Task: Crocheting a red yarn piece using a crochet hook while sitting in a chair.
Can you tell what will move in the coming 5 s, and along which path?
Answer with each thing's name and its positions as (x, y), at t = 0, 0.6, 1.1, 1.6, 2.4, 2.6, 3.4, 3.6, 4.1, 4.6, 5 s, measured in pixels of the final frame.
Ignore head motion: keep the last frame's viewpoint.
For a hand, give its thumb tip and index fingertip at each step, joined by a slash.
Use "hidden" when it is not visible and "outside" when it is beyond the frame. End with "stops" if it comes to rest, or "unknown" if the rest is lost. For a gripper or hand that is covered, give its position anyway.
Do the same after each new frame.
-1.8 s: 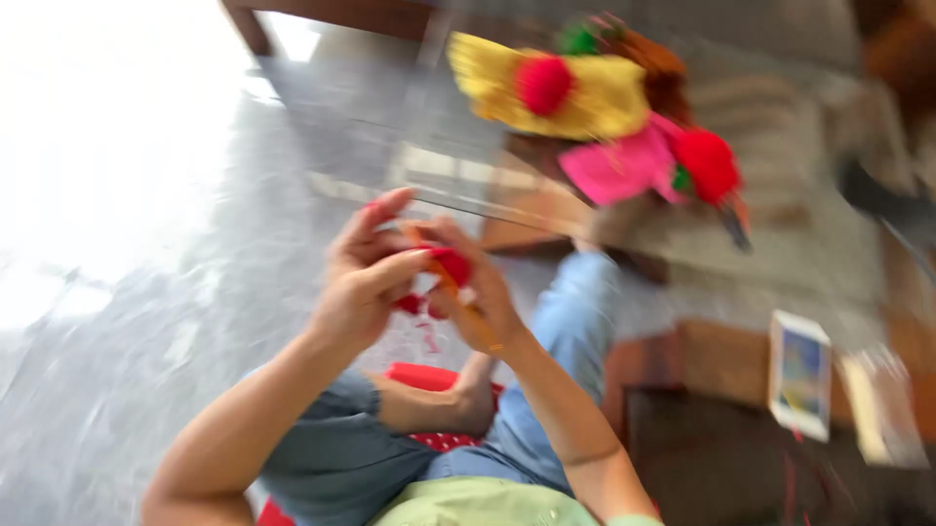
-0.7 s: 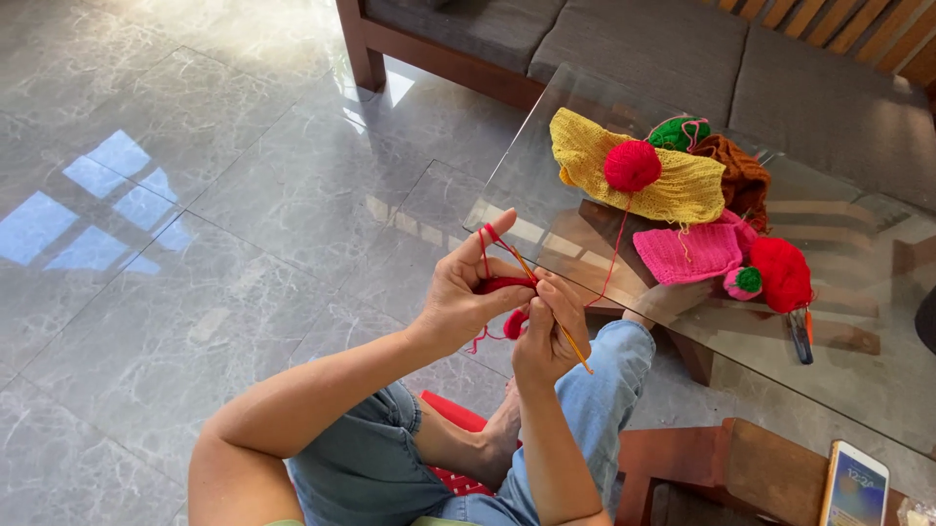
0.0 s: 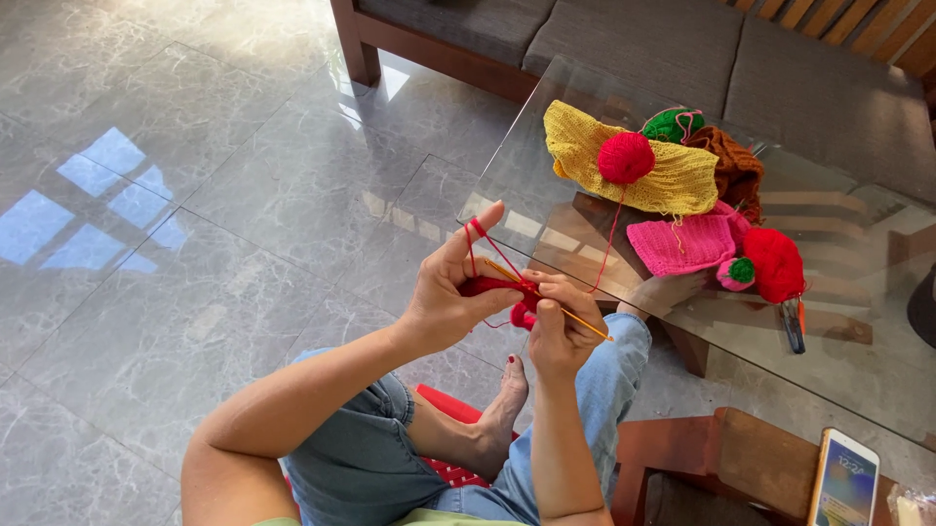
orange crochet hook: (550, 300) (547, 298) (552, 302) (584, 325) (564, 319) (553, 317) (584, 332) (589, 337) (587, 320) (615, 307) (578, 314)
red crochet piece: (506, 294) (506, 301) (512, 300) (521, 314) (516, 312) (506, 303) (509, 307) (506, 306) (510, 317) (554, 327) (539, 330)
left hand: (523, 302)/(500, 204) (524, 309)/(502, 206) (528, 310)/(512, 212) (523, 320)/(521, 227) (534, 329)/(540, 246) (534, 310)/(530, 234) (523, 308)/(525, 233) (518, 307)/(532, 238) (525, 315)/(535, 246) (505, 293)/(474, 305) (523, 364)/(493, 201)
right hand: (540, 299)/(543, 291) (547, 298)/(545, 286) (546, 300)/(542, 287) (580, 328)/(572, 321) (556, 309)/(551, 310) (538, 304)/(537, 301) (583, 327)/(574, 315) (590, 334)/(581, 322) (598, 320)/(582, 311) (640, 305)/(618, 304) (597, 310)/(578, 309)

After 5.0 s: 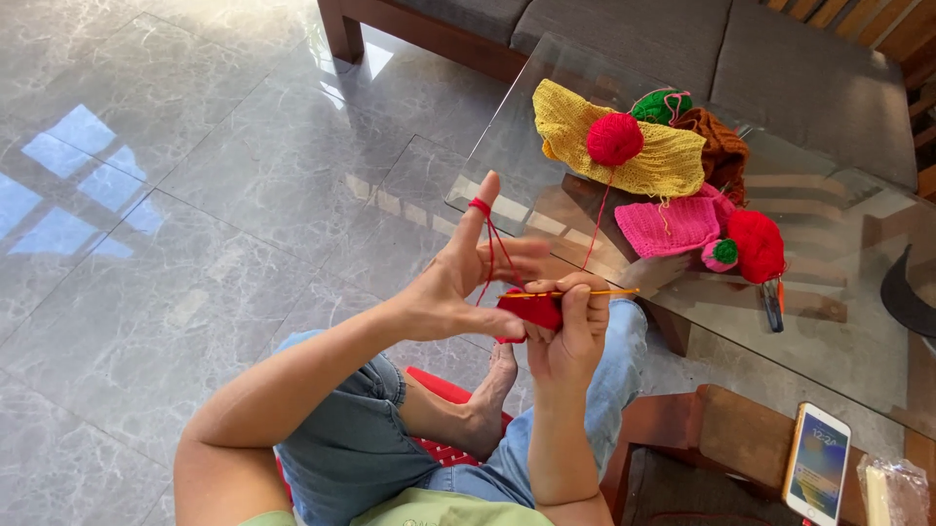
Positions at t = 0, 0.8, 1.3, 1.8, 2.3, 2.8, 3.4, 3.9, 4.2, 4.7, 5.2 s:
orange crochet hook: (570, 294) (566, 287) (583, 297) (587, 298) (597, 301) (540, 329) (577, 336) (571, 335) (583, 305) (559, 299) (550, 294)
red crochet piece: (531, 310) (527, 304) (517, 306) (517, 306) (515, 306) (501, 285) (510, 306) (507, 305) (517, 316) (516, 299) (503, 285)
left hand: (517, 343)/(486, 178) (520, 319)/(510, 187) (506, 312)/(517, 202) (500, 310)/(518, 208) (497, 306)/(517, 206) (514, 295)/(499, 190) (505, 294)/(514, 210) (499, 291)/(516, 221) (508, 292)/(523, 224) (531, 311)/(497, 183) (520, 296)/(483, 183)
right hand: (589, 290)/(570, 289) (596, 287)/(575, 283) (608, 298)/(588, 295) (607, 297)/(587, 295) (600, 298)/(583, 296) (529, 308)/(530, 299) (580, 334)/(570, 326) (576, 329)/(567, 326) (604, 310)/(585, 304) (571, 302)/(552, 296) (557, 291)/(546, 282)

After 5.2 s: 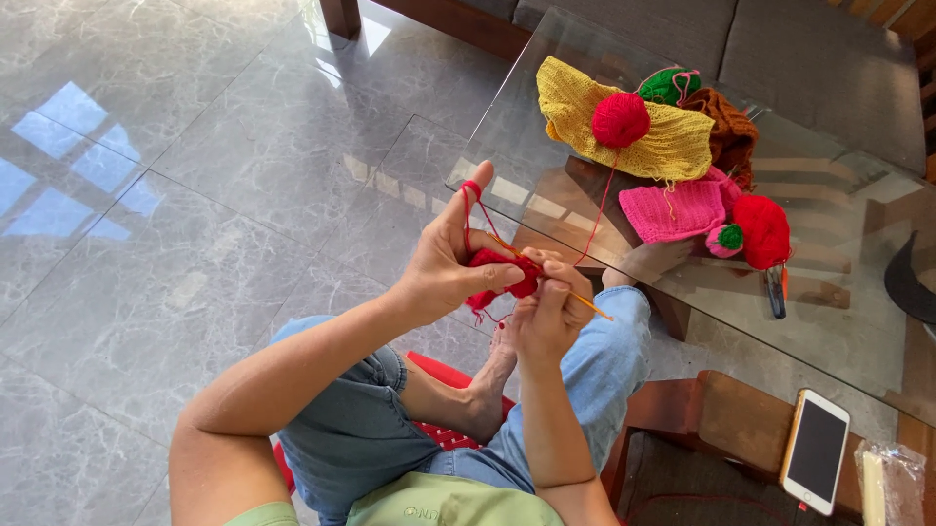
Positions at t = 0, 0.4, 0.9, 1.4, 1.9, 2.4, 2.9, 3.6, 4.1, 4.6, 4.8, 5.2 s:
orange crochet hook: (553, 282) (590, 307) (573, 296) (570, 299) (596, 307) (565, 293) (576, 279) (567, 284) (552, 291) (547, 289) (564, 286) (585, 285)
red crochet piece: (505, 273) (510, 279) (522, 290) (518, 287) (485, 293) (523, 294) (534, 284) (527, 285) (516, 284) (507, 280) (521, 283) (501, 289)
left hand: (522, 285)/(485, 167) (520, 283)/(501, 173) (525, 291)/(524, 202) (523, 280)/(514, 186) (491, 288)/(526, 230) (532, 303)/(534, 224) (526, 280)/(533, 212) (528, 283)/(519, 203) (522, 279)/(507, 190) (524, 280)/(505, 189) (524, 283)/(505, 185) (512, 284)/(518, 199)
right hand: (560, 279)/(549, 270) (601, 309)/(582, 296) (582, 296)/(565, 285) (576, 305)/(566, 287) (615, 314)/(592, 301) (579, 296)/(562, 288) (595, 288)/(579, 273) (581, 285)/(563, 275) (554, 283)/(547, 275) (549, 283)/(540, 276) (580, 288)/(564, 277) (603, 289)/(585, 276)

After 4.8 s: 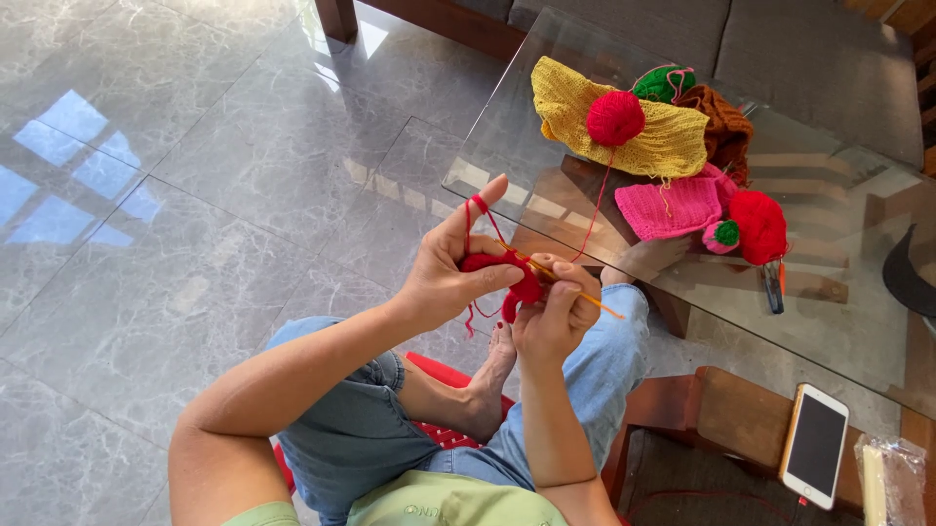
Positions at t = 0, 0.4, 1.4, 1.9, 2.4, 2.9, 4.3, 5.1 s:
orange crochet hook: (560, 282) (581, 281) (571, 286) (563, 273) (574, 279) (580, 284) (550, 280) (566, 294)
red crochet piece: (516, 279) (497, 286) (526, 285) (526, 284) (515, 290) (516, 291) (513, 293) (532, 300)
left hand: (519, 279)/(499, 182) (507, 280)/(512, 196) (528, 273)/(537, 234) (515, 283)/(526, 244) (506, 284)/(520, 248) (502, 285)/(516, 264) (519, 287)/(532, 247) (530, 311)/(487, 168)
right hand: (575, 284)/(559, 273) (598, 284)/(580, 272) (580, 279)/(566, 275) (592, 274)/(572, 265) (603, 280)/(580, 278) (599, 282)/(580, 282) (558, 271)/(539, 280) (592, 298)/(570, 289)

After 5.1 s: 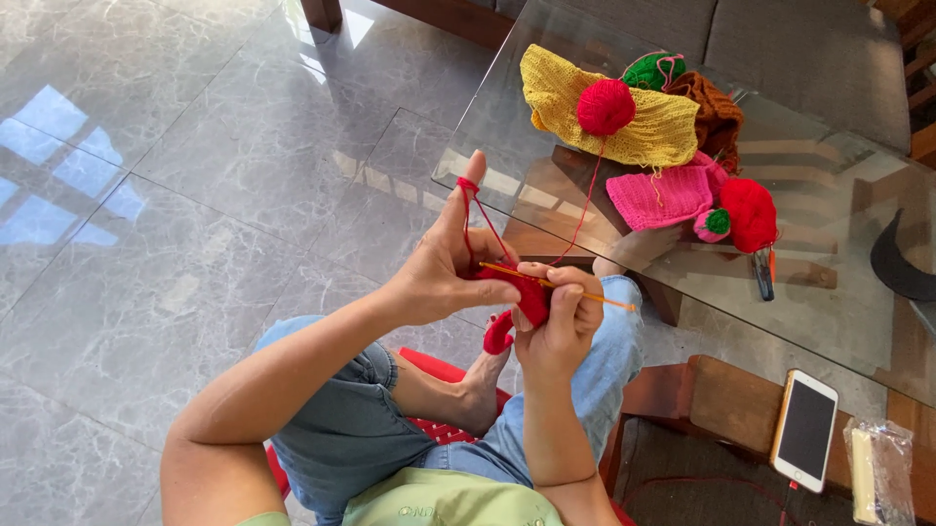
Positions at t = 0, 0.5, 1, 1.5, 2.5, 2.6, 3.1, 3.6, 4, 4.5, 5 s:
orange crochet hook: (557, 286) (545, 290) (586, 304) (594, 312) (547, 291) (532, 289) (558, 298) (582, 314) (577, 293) (547, 301) (573, 282)
red crochet piece: (524, 294) (506, 286) (511, 298) (502, 306) (509, 291) (494, 279) (513, 297) (487, 295) (485, 302) (518, 294) (510, 296)
left hand: (521, 305)/(474, 160) (508, 281)/(477, 169) (508, 297)/(489, 178) (498, 293)/(504, 182) (522, 290)/(512, 191) (515, 281)/(491, 178) (516, 300)/(487, 175) (493, 287)/(504, 184) (496, 299)/(515, 201) (522, 302)/(525, 214) (499, 292)/(520, 224)
right hand: (583, 290)/(561, 281) (559, 295)/(547, 282) (612, 315)/(590, 303) (607, 315)/(587, 308) (540, 283)/(530, 275) (521, 278)/(519, 264) (565, 312)/(548, 290) (593, 326)/(573, 305) (607, 299)/(579, 287) (529, 285)/(556, 295) (605, 282)/(580, 280)

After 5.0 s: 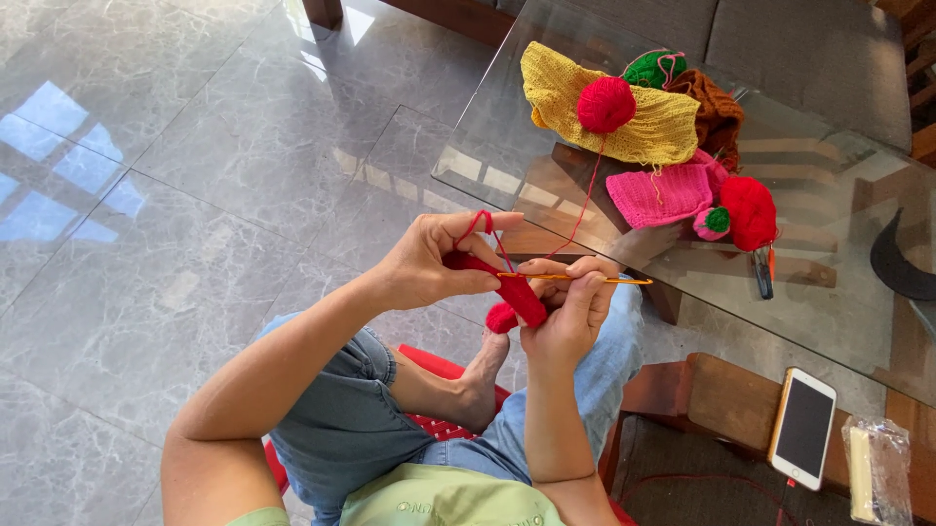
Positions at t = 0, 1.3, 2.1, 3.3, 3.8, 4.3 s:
orange crochet hook: (573, 278) (547, 290) (556, 276) (585, 295) (562, 275) (539, 302)
red crochet piece: (510, 291) (513, 281) (517, 277) (486, 285) (526, 285) (501, 276)
left hand: (500, 287)/(521, 219) (508, 278)/(511, 203) (512, 288)/(512, 193) (490, 272)/(513, 207) (509, 276)/(518, 200) (512, 275)/(474, 167)
right hand: (606, 278)/(581, 276) (558, 296)/(544, 280) (573, 275)/(555, 273) (604, 298)/(580, 293) (595, 281)/(569, 272) (532, 290)/(525, 283)

